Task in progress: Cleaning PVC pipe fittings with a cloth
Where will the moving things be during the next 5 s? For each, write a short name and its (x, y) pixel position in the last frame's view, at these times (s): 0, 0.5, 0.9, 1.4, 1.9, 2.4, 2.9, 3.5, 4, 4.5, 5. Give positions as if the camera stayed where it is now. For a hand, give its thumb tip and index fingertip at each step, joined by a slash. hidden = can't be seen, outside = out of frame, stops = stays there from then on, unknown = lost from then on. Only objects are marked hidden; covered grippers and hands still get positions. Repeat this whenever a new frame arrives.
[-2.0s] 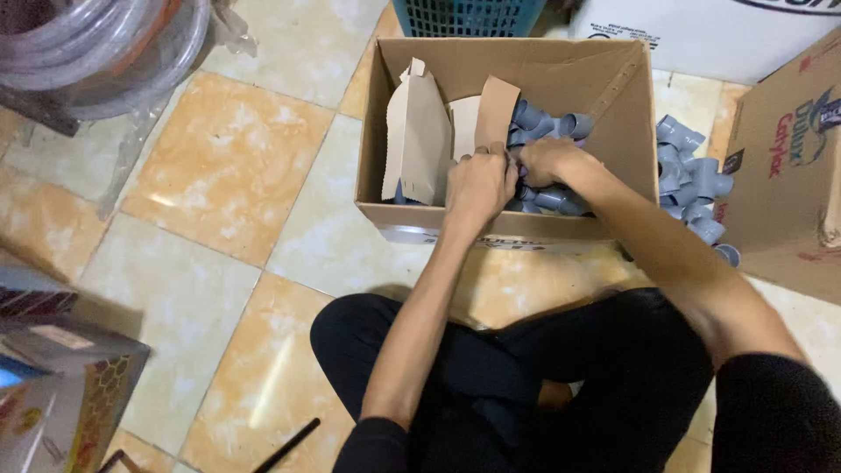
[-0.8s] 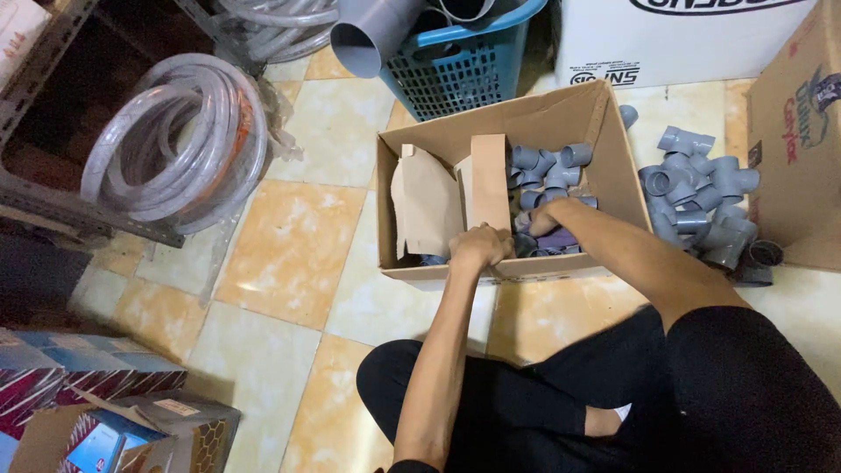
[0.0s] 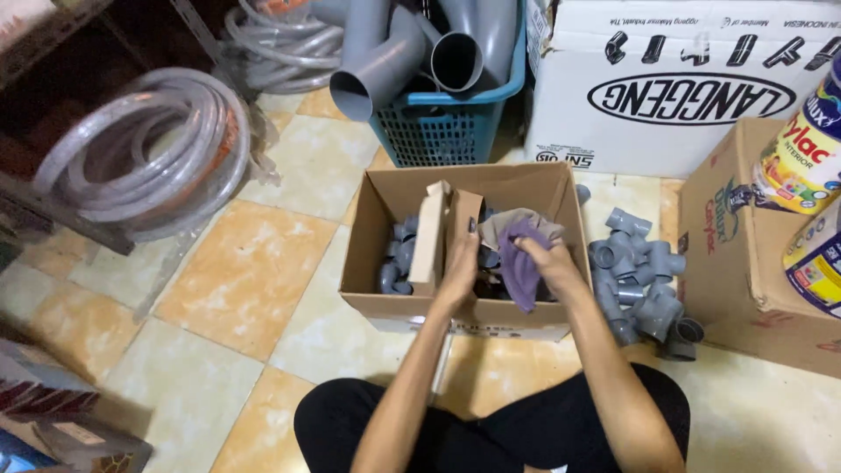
purple and grey cloth: (519, 250) (559, 214) (575, 219) (600, 203) (601, 203) (608, 211) (563, 211) (612, 223) (607, 226) (621, 222) (554, 245)
grey PVC tee fitting: (488, 258) (499, 253) (507, 249) (502, 248) (515, 243) (504, 247) (507, 246) (512, 246) (495, 237) (511, 235) (507, 237)
left hand: (477, 229)/(481, 229) (484, 231)/(490, 240) (534, 275)/(513, 230) (491, 235)/(491, 245) (512, 239)/(517, 225) (486, 234)/(480, 220) (479, 218)/(475, 214) (519, 256)/(512, 232) (482, 226)/(478, 240) (507, 245)/(510, 247) (514, 244)/(507, 263)
right hand: (515, 247)/(518, 235) (499, 235)/(510, 248) (527, 216)/(531, 232) (553, 210)/(523, 212) (520, 218)/(520, 254) (565, 213)/(550, 210) (494, 242)/(493, 213) (528, 230)/(534, 221) (527, 207)/(522, 222) (530, 222)/(538, 224) (540, 228)/(537, 250)

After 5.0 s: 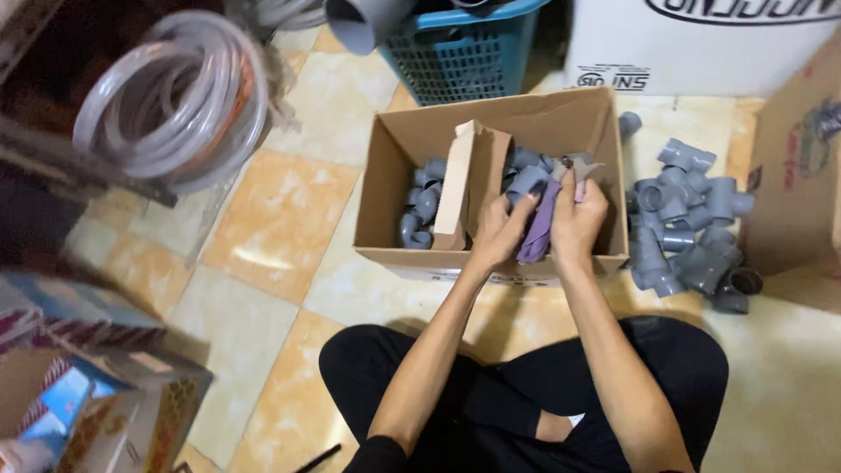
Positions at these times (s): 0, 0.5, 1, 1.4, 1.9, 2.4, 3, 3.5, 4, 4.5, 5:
purple and grey cloth: (545, 217) (533, 204) (540, 192) (558, 194) (540, 202) (544, 198) (530, 205) (542, 196) (529, 205) stops
grey PVC tee fitting: (527, 185) (521, 178) (523, 183) (504, 179) (516, 183) (521, 178) (514, 187) (515, 188) (509, 185) (503, 182) hidden
left hand: (534, 194)/(527, 216) (523, 173)/(520, 178) (520, 190)/(524, 170) (485, 158)/(503, 181) (520, 193)/(524, 163) (507, 180)/(511, 150) (502, 170)/(489, 153) (542, 185)/(518, 187) (512, 180)/(493, 164) (516, 182)/(518, 175) (500, 183)/(515, 171)
right hand: (567, 173)/(562, 199) (526, 180)/(530, 177) (532, 173)/(542, 172) (562, 163)/(568, 153) (526, 179)/(543, 165) (538, 181)/(544, 166) (514, 186)/(517, 184) (541, 184)/(541, 171) (527, 181)/(526, 172) (534, 187)/(539, 171) (511, 190)/(521, 173)

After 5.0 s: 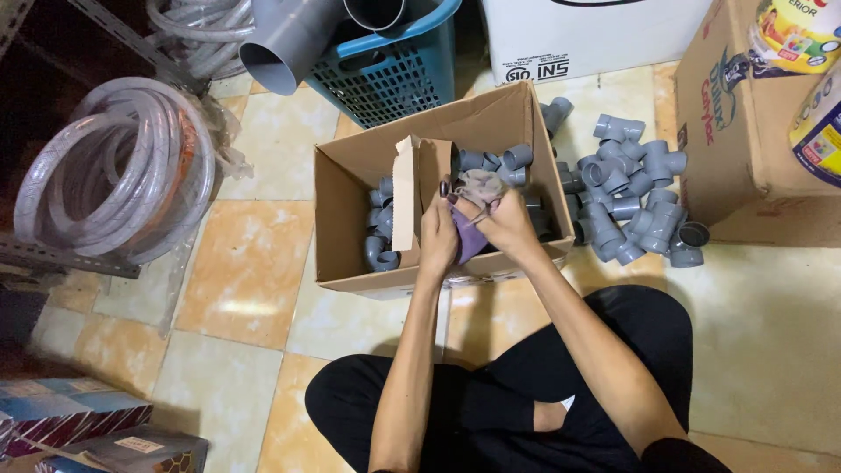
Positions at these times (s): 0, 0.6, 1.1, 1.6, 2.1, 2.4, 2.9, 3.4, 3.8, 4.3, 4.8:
purple and grey cloth: (473, 213) (477, 209) (484, 199) (483, 208) (471, 227) (475, 223) (544, 202) (552, 237) (552, 215) (553, 170) (509, 241)
grey PVC tee fitting: hidden hidden (452, 204) (454, 202) (451, 190) (452, 192) (524, 154) (602, 191) hidden hidden hidden
left hand: (443, 198)/(456, 183) (451, 191)/(465, 189) (478, 199)/(456, 183) (478, 200)/(448, 194) (430, 176)/(450, 187) (428, 181)/(437, 190) (494, 154)/(502, 152) (595, 184)/(601, 173) (600, 176)/(596, 159) (525, 181)/(530, 152) (451, 229)/(443, 213)
right hand: (453, 203)/(460, 185) (470, 185)/(472, 175) (477, 190)/(478, 173) (484, 168)/(484, 140) (462, 213)/(458, 177) (468, 192)/(467, 187) (549, 157)/(551, 152) (610, 182)/(594, 197) (619, 206)/(600, 196) (533, 158)/(548, 134) (474, 239)/(480, 229)

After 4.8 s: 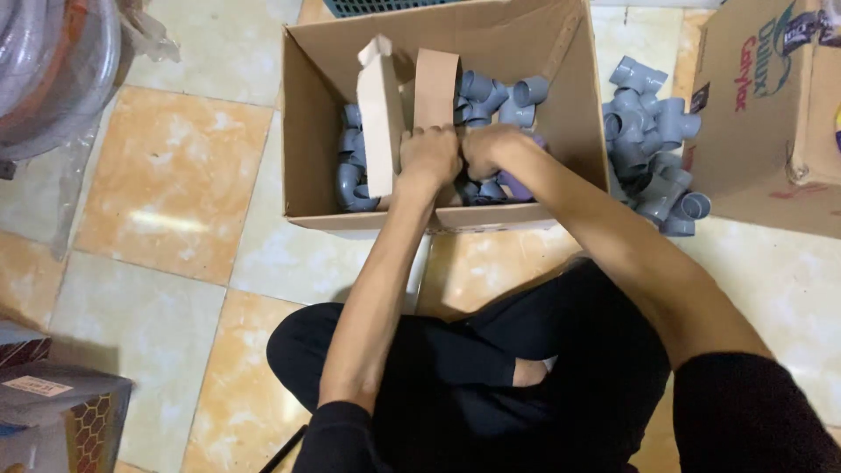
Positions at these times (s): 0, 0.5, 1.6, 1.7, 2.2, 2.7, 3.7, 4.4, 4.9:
purple and grey cloth: (522, 177) (522, 177) (663, 86) (535, 114) (509, 124) (504, 141) (526, 118) (503, 166) (493, 169)
grey PVC tee fitting: hidden hidden (484, 131) (480, 150) (456, 114) hidden hidden hidden (473, 127)
folded cardboard divider: (405, 116) (409, 118) (428, 129) stops
left hand: (455, 159)/(445, 140) (456, 153)/(447, 134) (483, 117)/(470, 109) (471, 109)/(466, 109) (473, 112)/(438, 98) (451, 108)/(465, 89) (425, 118)/(448, 102) (475, 76)/(446, 103) (488, 122)/(490, 129)
right hand: (477, 173)/(482, 163) (486, 180)/(493, 172) (687, 47)/outside (518, 92)/(543, 33) (493, 155)/(520, 67) (475, 146)/(502, 122) (466, 158)/(450, 114) (477, 154)/(493, 145) (492, 132)/(496, 130)

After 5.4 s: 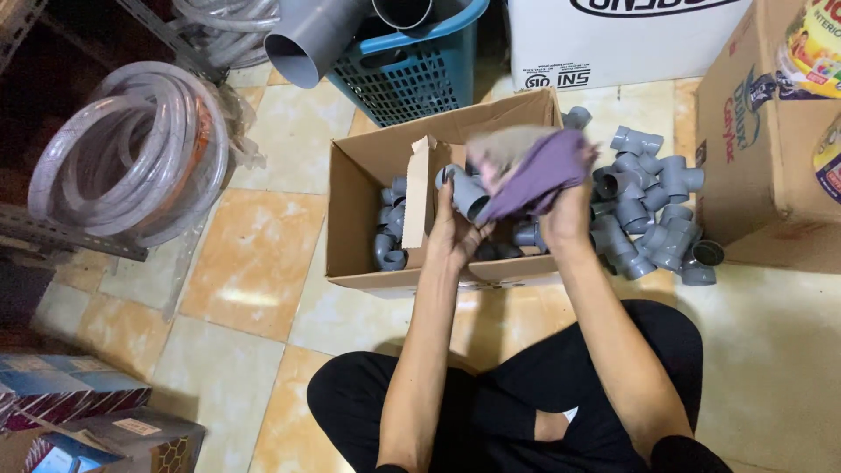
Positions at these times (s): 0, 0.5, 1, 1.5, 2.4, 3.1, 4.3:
purple and grey cloth: (528, 171) (488, 176) (481, 205) (537, 185) (552, 196) (511, 217) (473, 224)
grey PVC tee fitting: (464, 194) (452, 183) (476, 198) (501, 213) (512, 216) (490, 207) (459, 229)
left hand: (443, 180)/(469, 190) (431, 178)/(466, 177) (438, 163)/(466, 170) (479, 190)/(498, 180) (492, 197)/(503, 210) (460, 187)/(468, 166) (437, 167)/(472, 176)
right hand: (546, 141)/(540, 155) (456, 239)/(476, 191) (475, 203)/(496, 157) (531, 149)/(526, 161) (547, 138)/(526, 174) (498, 167)/(506, 178) (480, 191)/(506, 146)

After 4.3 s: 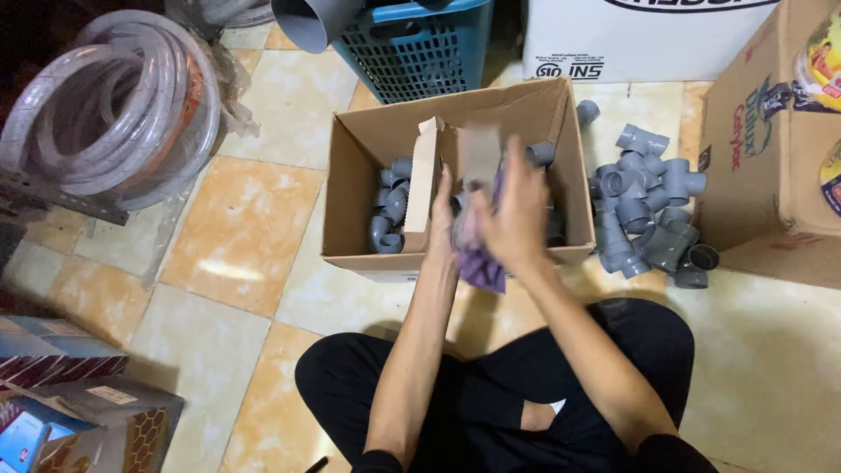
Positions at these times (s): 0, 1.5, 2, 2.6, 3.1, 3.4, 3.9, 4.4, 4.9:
purple and grey cloth: (478, 217) (526, 230) (499, 261) (585, 181) (507, 239) (549, 242) (543, 205) (507, 237) (561, 193)
grey PVC tee fitting: (461, 221) (493, 212) (486, 201) (477, 189) (493, 193) (507, 203) (492, 195) (490, 203) (487, 212)
left hand: (444, 156)/(477, 169) (466, 165)/(481, 162) (448, 168)/(457, 171) (410, 163)/(465, 167) (463, 162)/(505, 166) (488, 186)/(501, 160) (462, 173)/(486, 181) (480, 185)/(478, 176) (454, 166)/(491, 187)
right hand: (488, 184)/(518, 139) (550, 150)/(527, 191) (474, 204)/(486, 207) (658, 159)/(629, 140) (533, 163)/(517, 172) (520, 170)/(506, 186) (598, 162)/(559, 168) (516, 161)/(513, 183) (589, 138)/(564, 142)

